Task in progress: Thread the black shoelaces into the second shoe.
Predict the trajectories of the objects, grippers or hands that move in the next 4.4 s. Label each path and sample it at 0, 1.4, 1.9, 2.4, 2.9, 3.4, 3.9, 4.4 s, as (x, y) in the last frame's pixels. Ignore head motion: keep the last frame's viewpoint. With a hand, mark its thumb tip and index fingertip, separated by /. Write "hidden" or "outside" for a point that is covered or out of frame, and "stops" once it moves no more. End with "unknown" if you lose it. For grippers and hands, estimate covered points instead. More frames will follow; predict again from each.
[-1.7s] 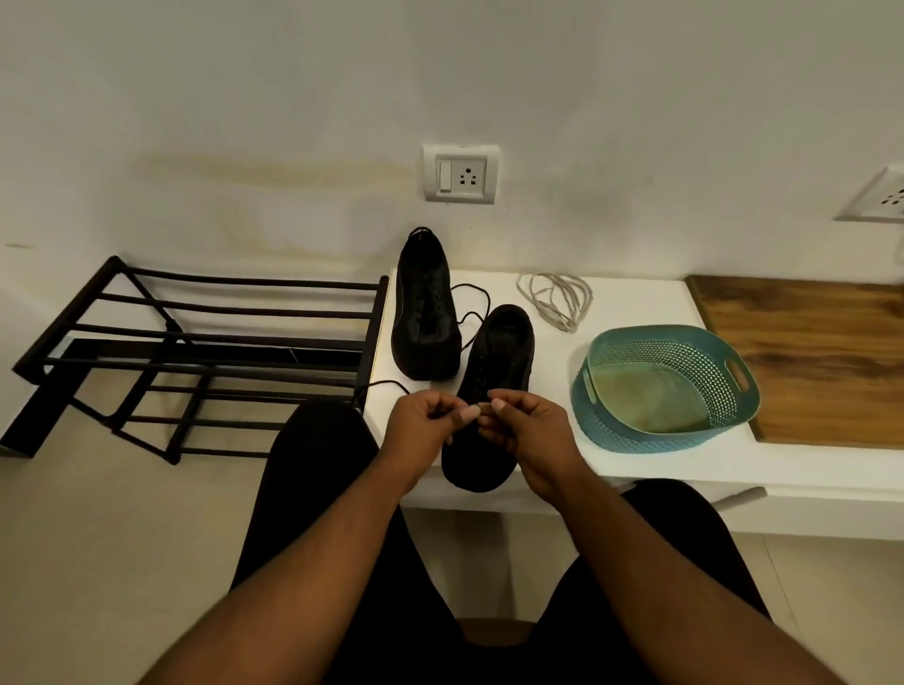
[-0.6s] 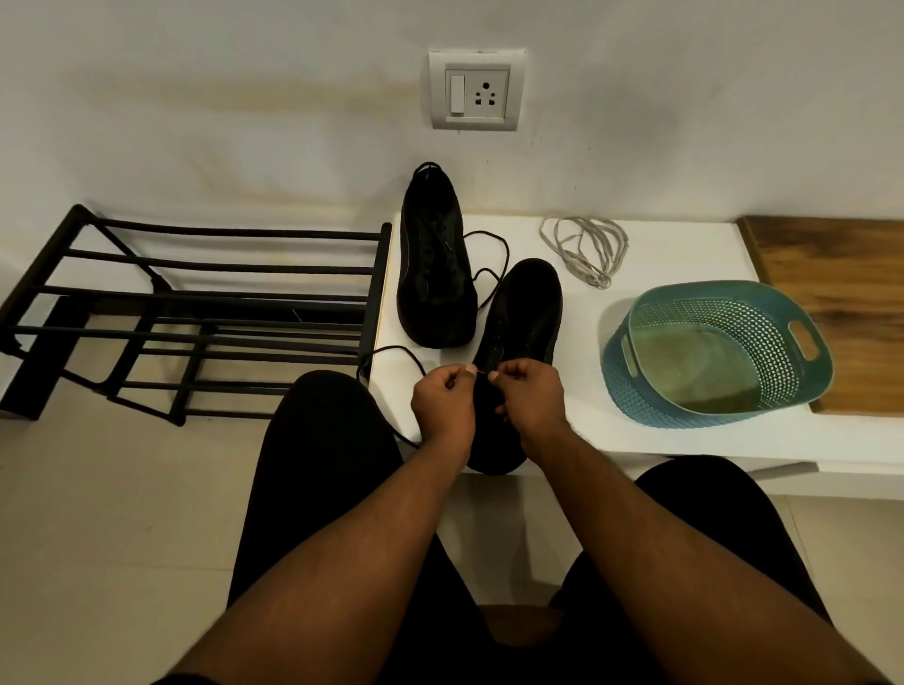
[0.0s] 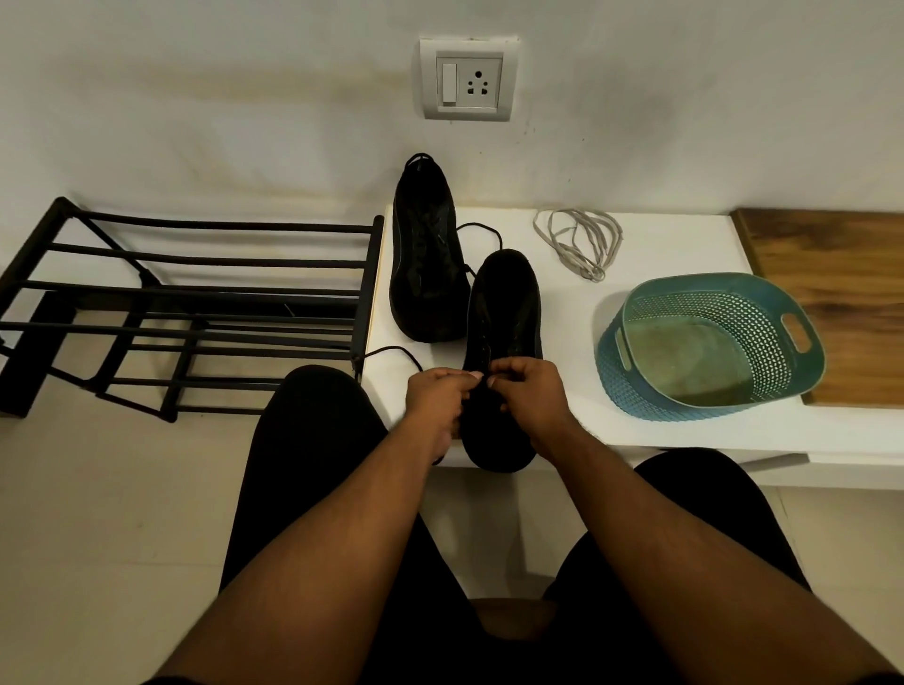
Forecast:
black shoelace: (483, 376) (523, 338) (520, 351) (521, 362) (520, 362) (517, 363) (516, 362) (535, 346)
left hand: (480, 377)/(476, 379) (511, 334)/(512, 337) (514, 338)/(515, 347) (512, 346)/(517, 361) (514, 347)/(521, 358) (510, 351)/(514, 361) (507, 348)/(515, 363) (524, 392)/(488, 324)
right hand: (493, 379)/(488, 365) (535, 336)/(529, 336) (528, 360)/(536, 349) (530, 365)/(527, 355) (528, 366)/(525, 355) (524, 366)/(525, 355) (528, 364)/(518, 357) (558, 335)/(554, 336)

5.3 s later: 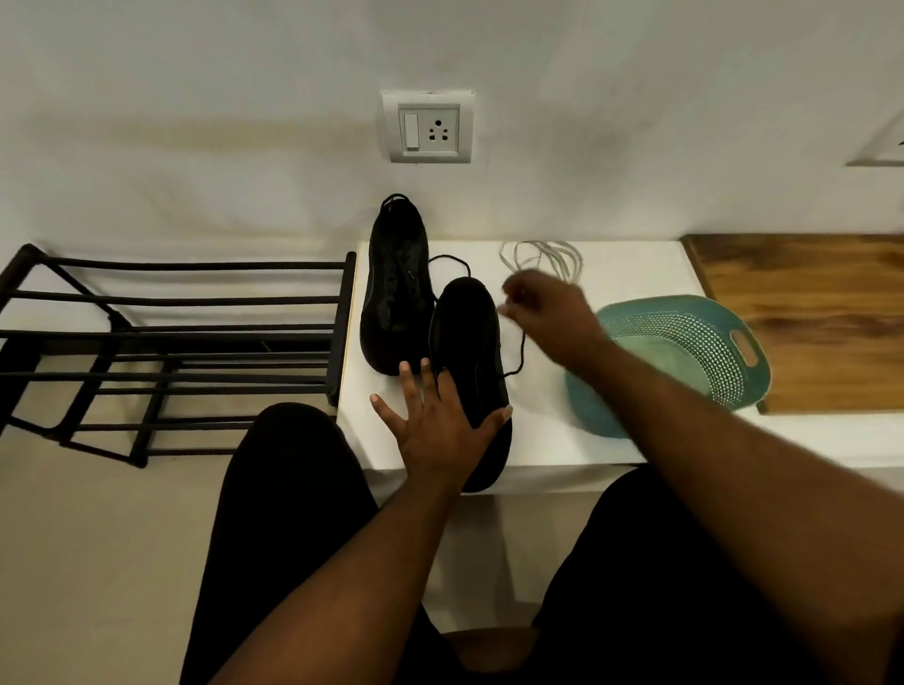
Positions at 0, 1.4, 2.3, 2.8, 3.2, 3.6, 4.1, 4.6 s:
black shoe: (470, 379) (474, 381) (477, 383) (466, 394) stops
black shoelace: (520, 353) (522, 332) (526, 410) (532, 338) (512, 443) (504, 427) (488, 485) (472, 379)
left hand: (504, 406)/(439, 362) (491, 408)/(439, 359) (506, 420)/(454, 367) (440, 379)/(453, 368) (529, 530)/(533, 525) (432, 433)/(457, 439) (503, 462)/(504, 476) (456, 374)/(440, 384)
right hand: (510, 317)/(507, 306) (512, 377)/(517, 377) (468, 330)/(459, 312) (461, 419)/(466, 418) (503, 443)/(485, 443) (485, 523)/(480, 517) (494, 362)/(492, 362) (478, 380)/(473, 381)

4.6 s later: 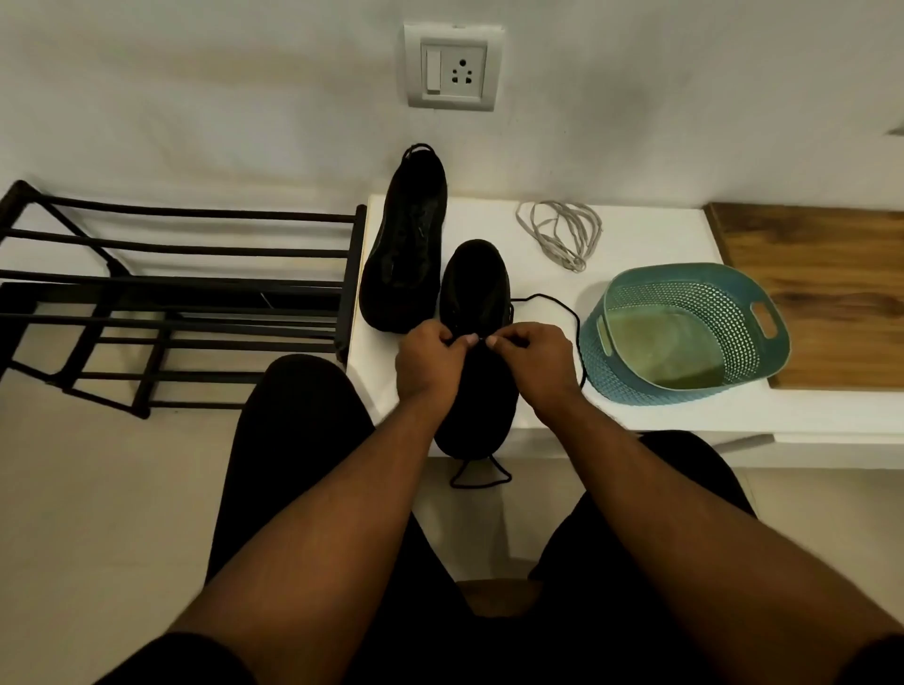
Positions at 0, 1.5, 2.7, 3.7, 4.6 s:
black shoelace: (483, 340) (458, 347) (442, 339) (435, 366) (483, 335)
left hand: (469, 333)/(452, 343) (448, 347)/(450, 335) (301, 254)/(325, 286) (412, 334)/(409, 314) (480, 328)/(482, 309)
right hand: (492, 340)/(486, 340) (469, 342)/(458, 344) (490, 360)/(471, 338) (487, 333)/(491, 334) (493, 341)/(491, 347)

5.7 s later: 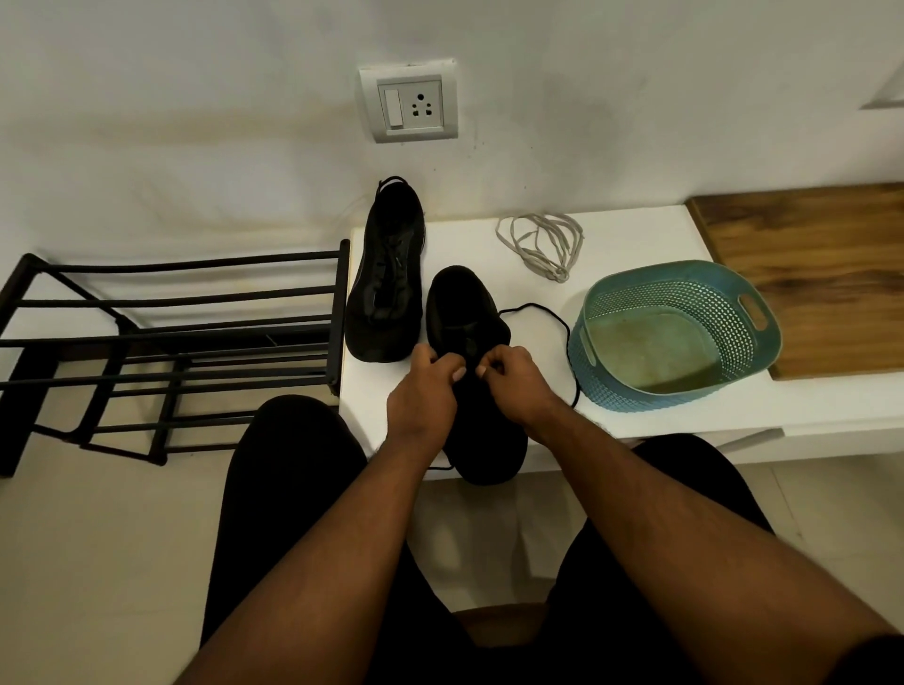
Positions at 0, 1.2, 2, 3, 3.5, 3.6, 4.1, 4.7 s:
black shoelace: (473, 367) (473, 368) (468, 374) (487, 349) (476, 368) (475, 367) (474, 369) (487, 358)
left hand: (454, 370)/(455, 373) (469, 357)/(465, 381) (456, 365)/(460, 377) (460, 339)/(458, 342) (463, 355)/(466, 364) (461, 357)/(468, 366) (461, 359)/(468, 369) (476, 388)/(452, 320)
right hand: (481, 368)/(477, 373) (477, 366)/(474, 376) (472, 371)/(479, 369) (471, 377)/(487, 355) (479, 369)/(478, 364) (479, 368)/(476, 364) (477, 374)/(472, 370) (487, 360)/(481, 363)

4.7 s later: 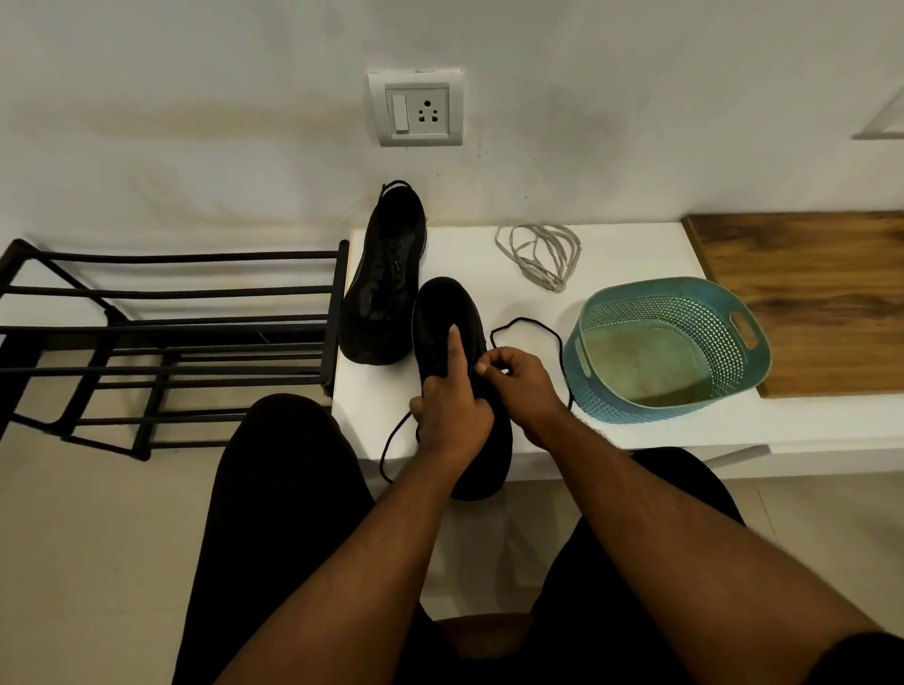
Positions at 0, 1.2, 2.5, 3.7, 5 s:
black shoelace: (483, 364) (494, 319) (502, 336) (494, 348) (524, 355)
left hand: (471, 394)/(450, 326) (481, 395)/(448, 382) (444, 375)/(438, 349) (442, 380)/(442, 369) (448, 395)/(446, 394)
right hand: (483, 367)/(477, 370) (518, 257)/(520, 260) (544, 397)/(536, 376) (447, 370)/(440, 369) (466, 384)/(466, 390)

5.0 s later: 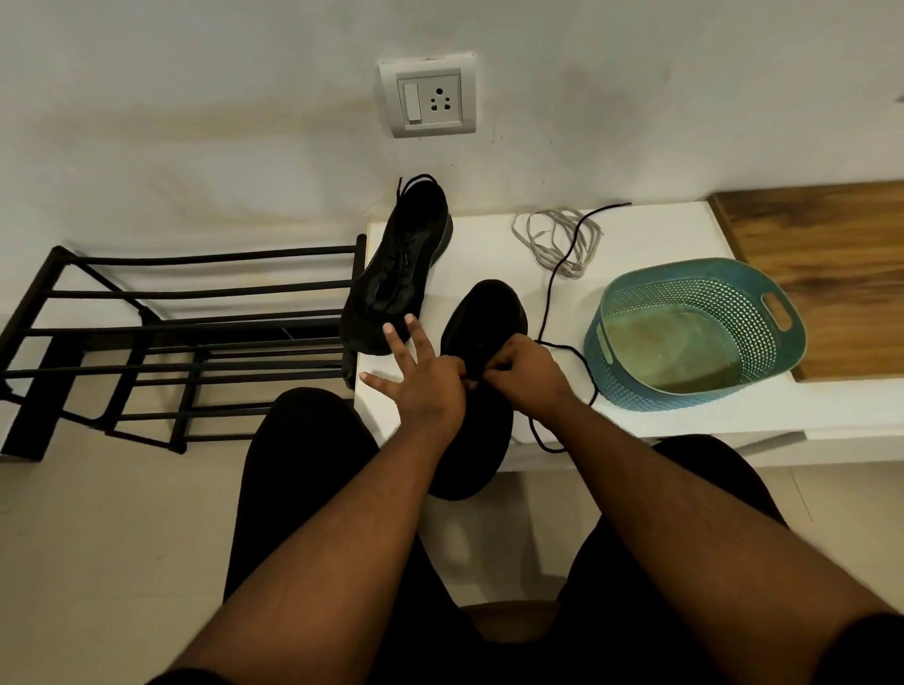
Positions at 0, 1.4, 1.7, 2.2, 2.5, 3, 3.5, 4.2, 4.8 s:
black shoe: (477, 388) (491, 396) (491, 394) (488, 398) (490, 401) (490, 399) (489, 402) (483, 407) (482, 406)
right hand: (485, 374)/(486, 380) (498, 367)/(499, 369) (496, 363)/(500, 365) (490, 376)/(491, 381) (499, 368)/(494, 372) (501, 376)/(495, 382) (493, 380)/(493, 387) (486, 399)/(487, 404) (482, 396)/(483, 400)

